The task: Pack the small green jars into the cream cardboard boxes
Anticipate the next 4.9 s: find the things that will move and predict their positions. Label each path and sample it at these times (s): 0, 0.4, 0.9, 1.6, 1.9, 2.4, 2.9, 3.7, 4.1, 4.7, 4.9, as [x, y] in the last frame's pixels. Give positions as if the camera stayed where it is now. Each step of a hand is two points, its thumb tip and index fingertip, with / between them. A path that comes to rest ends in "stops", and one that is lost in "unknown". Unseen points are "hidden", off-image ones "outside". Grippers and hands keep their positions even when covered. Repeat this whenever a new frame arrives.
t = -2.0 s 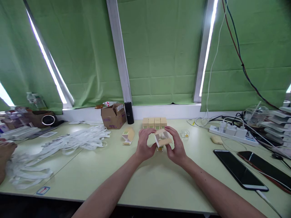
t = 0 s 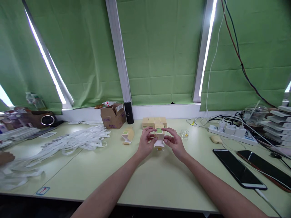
cream cardboard box: [159, 137] [160, 137] [161, 138] [161, 136] [161, 136] [158, 135] [157, 135] [158, 136] [157, 134] [150, 127] [150, 131]
left hand: [158, 138]/[157, 131] [159, 138]/[158, 132] [159, 139]/[158, 134] [158, 145]/[159, 130] [163, 145]/[159, 129] [159, 139]/[156, 131] [158, 138]/[154, 132] [158, 136]/[155, 133] [155, 135]/[156, 131] [153, 133]/[147, 126] [152, 134]/[147, 129]
right hand: [164, 139]/[163, 130] [163, 137]/[163, 130] [163, 137]/[163, 131] [164, 135]/[164, 129] [164, 136]/[165, 129] [166, 137]/[162, 131] [164, 139]/[161, 132] [163, 138]/[161, 133] [163, 138]/[161, 131] [158, 150]/[153, 137] [162, 146]/[157, 140]

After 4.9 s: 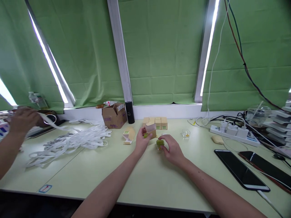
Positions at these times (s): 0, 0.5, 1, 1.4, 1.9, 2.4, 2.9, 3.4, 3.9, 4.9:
cream cardboard box: [151, 131] [152, 136] [157, 141] [157, 142] [158, 144] [160, 146] stops
small jar with green lid: [160, 145] [162, 144] [167, 142] [167, 142] [170, 131] [165, 134] [166, 135] [161, 140] [160, 142] [160, 144]
left hand: [153, 133]/[148, 128] [151, 140]/[149, 133] [155, 138]/[152, 134] [154, 135]/[155, 133] [155, 137]/[156, 130] [157, 139]/[158, 131] [153, 142]/[158, 132] stops
right hand: [163, 146]/[158, 140] [165, 147]/[162, 137] [169, 144]/[168, 136] [169, 144]/[168, 136] [171, 132]/[175, 127] [165, 137]/[168, 130] [166, 136]/[169, 131] [164, 143]/[162, 138] [162, 140]/[160, 142] [170, 135]/[165, 135]

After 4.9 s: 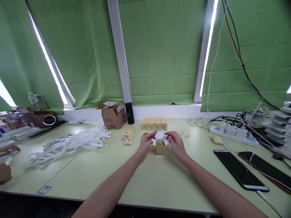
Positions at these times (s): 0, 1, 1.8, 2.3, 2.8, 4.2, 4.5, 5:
left hand: [152, 143]/[157, 132] [158, 140]/[157, 133] [158, 142]/[157, 133] [159, 141]/[157, 138] [157, 142]/[158, 141] [156, 146]/[157, 148] [156, 145]/[156, 147] [152, 141]/[154, 146]
right hand: [169, 135]/[165, 135] [165, 138]/[166, 135] [161, 141]/[164, 136] [161, 141]/[163, 137] [164, 140]/[164, 139] [165, 147]/[165, 148] [165, 148]/[164, 148] [169, 143]/[168, 139]

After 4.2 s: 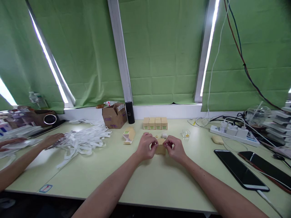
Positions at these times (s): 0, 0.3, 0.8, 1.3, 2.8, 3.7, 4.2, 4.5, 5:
cream cardboard box: [161, 147] [160, 146] [161, 145] [162, 145] [174, 124] [171, 125] [169, 122] stops
left hand: [156, 145]/[157, 147] [157, 144]/[156, 146] [152, 141]/[155, 145] [152, 143]/[157, 141] [152, 144]/[154, 145] [153, 144]/[155, 145] [153, 144]/[155, 145] [153, 145]/[155, 146] [144, 138]/[143, 131]
right hand: [166, 146]/[165, 148] [166, 147]/[165, 147] [169, 142]/[169, 138] [168, 145]/[166, 138] [174, 125]/[172, 119] [174, 129]/[173, 127] [174, 128]/[172, 126] [175, 130]/[172, 127] [163, 150]/[163, 151]

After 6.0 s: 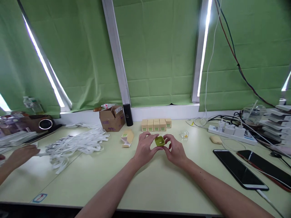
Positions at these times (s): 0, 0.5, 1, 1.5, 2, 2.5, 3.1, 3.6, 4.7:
green square jar lid: [160, 141] [160, 141] [160, 142] [148, 136] [148, 136] [149, 136] [156, 142] [156, 142] [157, 144]
small yellowish plastic pin: [155, 138] [155, 138] [155, 138] [155, 138] [156, 140] [158, 143] [161, 139] [161, 140] hidden
left hand: [162, 147]/[159, 136] [156, 138]/[157, 144] [158, 148]/[161, 136] [151, 139]/[147, 132] [151, 141]/[147, 132] [151, 141]/[148, 133] [155, 148]/[157, 138] [155, 148]/[157, 138] [158, 148]/[160, 140]
right hand: [164, 145]/[163, 139] [162, 147]/[162, 140] [161, 146]/[161, 139] [165, 142]/[161, 142] [158, 139]/[156, 139] [161, 146]/[158, 148] [163, 140]/[167, 138] [163, 139]/[164, 140] [163, 145]/[158, 144]

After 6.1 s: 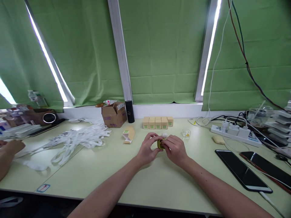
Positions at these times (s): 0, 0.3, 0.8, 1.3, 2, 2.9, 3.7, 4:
green square jar lid: [161, 144] [161, 143] [159, 140] stops
left hand: [161, 148]/[163, 138] [160, 147]/[163, 138] [160, 144]/[160, 135] [155, 140]/[157, 135] [156, 140]/[157, 143] [154, 139]/[155, 142] [157, 144]/[158, 134] [158, 143]/[160, 135]
right hand: [165, 142]/[162, 145] [165, 142]/[161, 144] [165, 144]/[160, 134] [165, 142]/[162, 135] [164, 145]/[162, 137] [163, 143]/[162, 136] [166, 142]/[162, 133] [165, 143]/[161, 137]

